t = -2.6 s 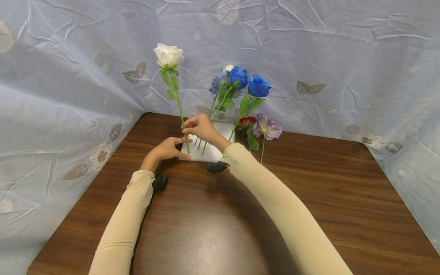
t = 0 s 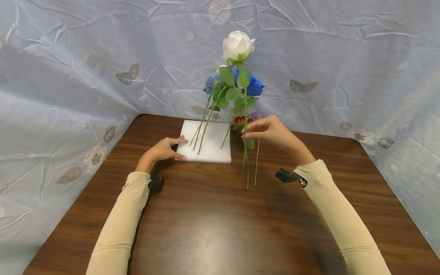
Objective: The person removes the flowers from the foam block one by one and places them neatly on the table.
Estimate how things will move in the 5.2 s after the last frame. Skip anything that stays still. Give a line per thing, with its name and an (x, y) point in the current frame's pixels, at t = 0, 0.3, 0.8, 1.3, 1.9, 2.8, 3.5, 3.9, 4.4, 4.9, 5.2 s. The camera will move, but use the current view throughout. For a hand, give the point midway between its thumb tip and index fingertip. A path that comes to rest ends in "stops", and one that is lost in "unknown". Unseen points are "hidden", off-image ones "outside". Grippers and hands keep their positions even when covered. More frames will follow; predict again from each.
large white rose: (245, 92) (268, 96) (287, 107) (291, 121) (286, 130) (277, 143) (273, 148) (270, 151) stops
right hand: (243, 134) (261, 137) (278, 144) (282, 150) (282, 153) (276, 161) (273, 167) (269, 168) stops

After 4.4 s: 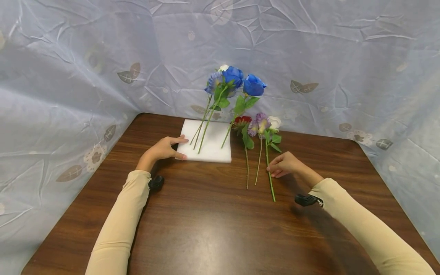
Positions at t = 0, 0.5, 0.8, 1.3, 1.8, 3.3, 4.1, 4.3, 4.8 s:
right hand: (267, 169) (266, 168) (266, 168) (267, 163) (256, 150) (223, 141) stops

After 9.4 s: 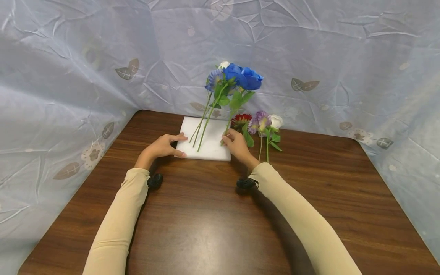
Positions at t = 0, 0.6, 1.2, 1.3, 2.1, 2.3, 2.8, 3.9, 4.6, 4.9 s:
short-stemmed blue rose: (238, 102) (239, 101) (249, 104) (250, 105) (255, 111) (259, 112) (271, 116) (289, 133) (288, 142) (289, 141)
right hand: (222, 138) (223, 137) (229, 139) (230, 140) (247, 146) (252, 148) (264, 152) (285, 165) (287, 169) (288, 170)

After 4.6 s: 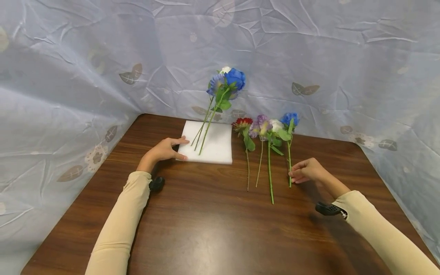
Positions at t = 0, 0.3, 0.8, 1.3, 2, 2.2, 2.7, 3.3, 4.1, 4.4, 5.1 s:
right hand: (288, 172) (289, 173) (285, 176) (285, 176) (286, 175) (285, 175) (286, 174) (287, 170) (266, 150) (249, 145) (214, 140)

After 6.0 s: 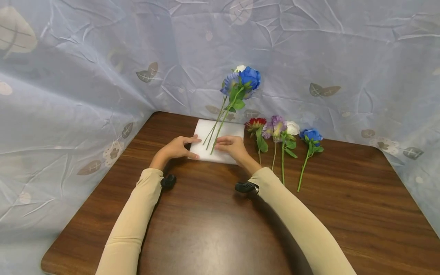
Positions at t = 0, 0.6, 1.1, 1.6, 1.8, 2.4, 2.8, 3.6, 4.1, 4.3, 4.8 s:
long-stemmed blue rose: (230, 105) (230, 106) (230, 106) (230, 105) (231, 105) (230, 105) (228, 103) (230, 100) (231, 97) (235, 93) (256, 88)
right hand: (215, 144) (213, 145) (213, 145) (213, 145) (213, 145) (212, 145) (212, 146) (212, 142) (219, 142) (225, 139) (245, 137)

